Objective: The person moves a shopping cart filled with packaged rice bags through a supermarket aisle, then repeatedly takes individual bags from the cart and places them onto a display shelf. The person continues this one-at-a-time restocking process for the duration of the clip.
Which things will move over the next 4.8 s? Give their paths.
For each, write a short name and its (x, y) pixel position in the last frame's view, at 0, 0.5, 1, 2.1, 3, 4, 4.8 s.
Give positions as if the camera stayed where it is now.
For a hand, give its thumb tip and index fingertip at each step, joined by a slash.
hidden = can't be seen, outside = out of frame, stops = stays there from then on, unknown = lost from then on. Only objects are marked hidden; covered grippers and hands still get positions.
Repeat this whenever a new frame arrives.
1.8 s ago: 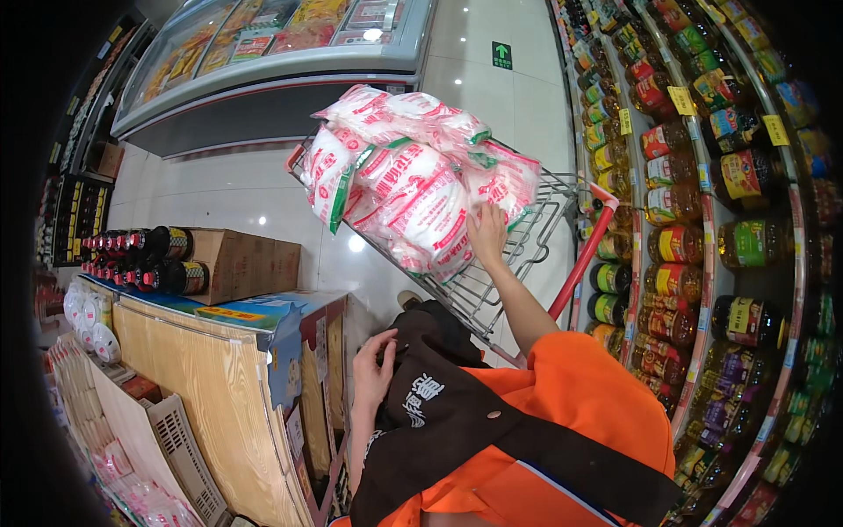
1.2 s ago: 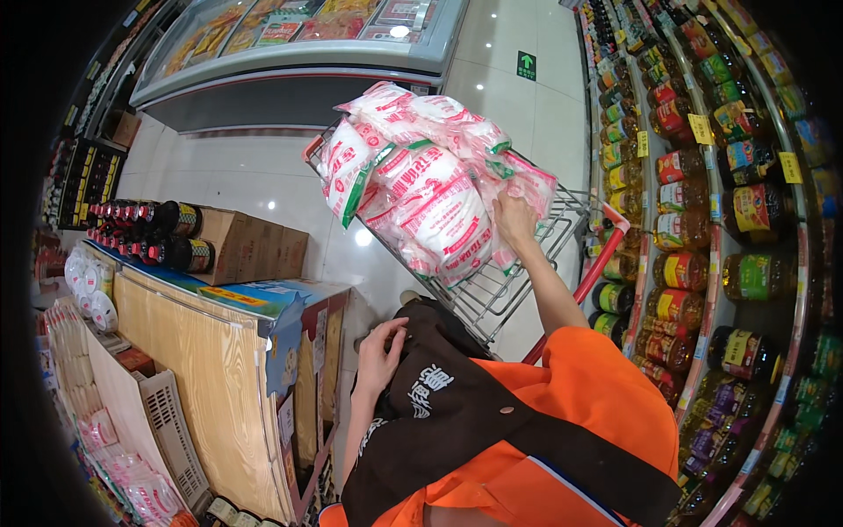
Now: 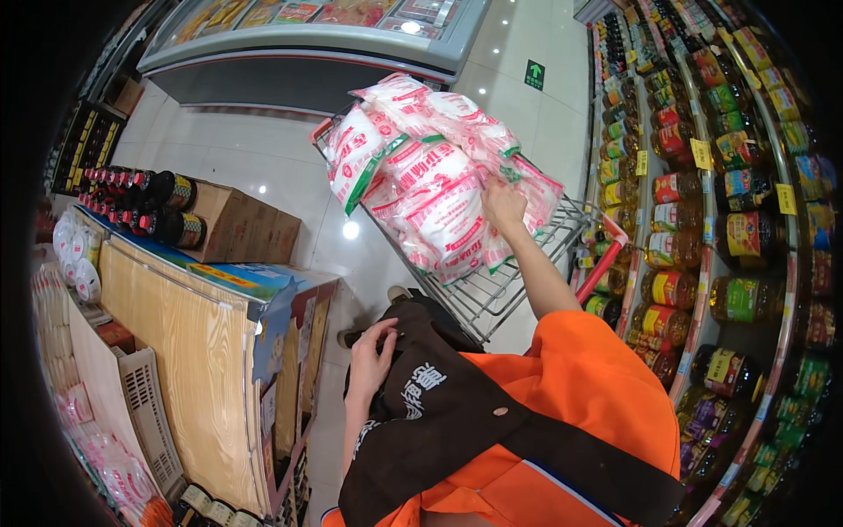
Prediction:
white and pink MSG bag with green top: (498, 215) (505, 220) (352, 333) (214, 456) (187, 466) (160, 428) (169, 406)
left hand: (394, 335)/(394, 321) (395, 333)/(395, 319) (353, 279)/(397, 276) (182, 472)/(169, 431) (169, 465)/(157, 442) (198, 467)/(191, 456) (216, 454)/(202, 448)
right hand: (487, 192)/(493, 184) (509, 204)/(513, 206) (418, 399)/(412, 389) (199, 416)/(201, 413) (159, 443)/(165, 430) unknown

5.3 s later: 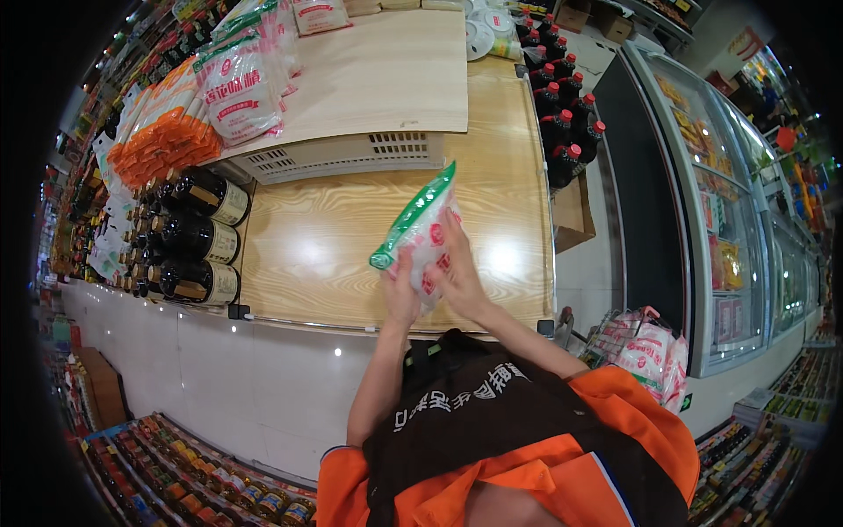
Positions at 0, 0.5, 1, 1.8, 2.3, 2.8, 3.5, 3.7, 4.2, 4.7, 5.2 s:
white and pink MSG bag with green top: (423, 235) (400, 230) (355, 20) (313, 16) (313, 16) hidden hidden hidden hidden hidden hidden
left hand: (403, 253)/(409, 238) (346, 214)/(363, 203) (332, 231)/(322, 223) (355, 240)/(342, 227) (350, 235)/(337, 220) (534, 347)/(528, 343) (558, 369)/(551, 370) (558, 370)/(552, 370) (562, 378)/(555, 378) (564, 385)/(556, 385) (561, 386)/(554, 386)
right hand: (426, 268)/(449, 216) (430, 254)/(421, 218) (379, 23)/(389, 14) (338, 58)/(353, 32) (593, 302)/(603, 293) (581, 450)/(586, 453) (599, 437)/(605, 444) stops

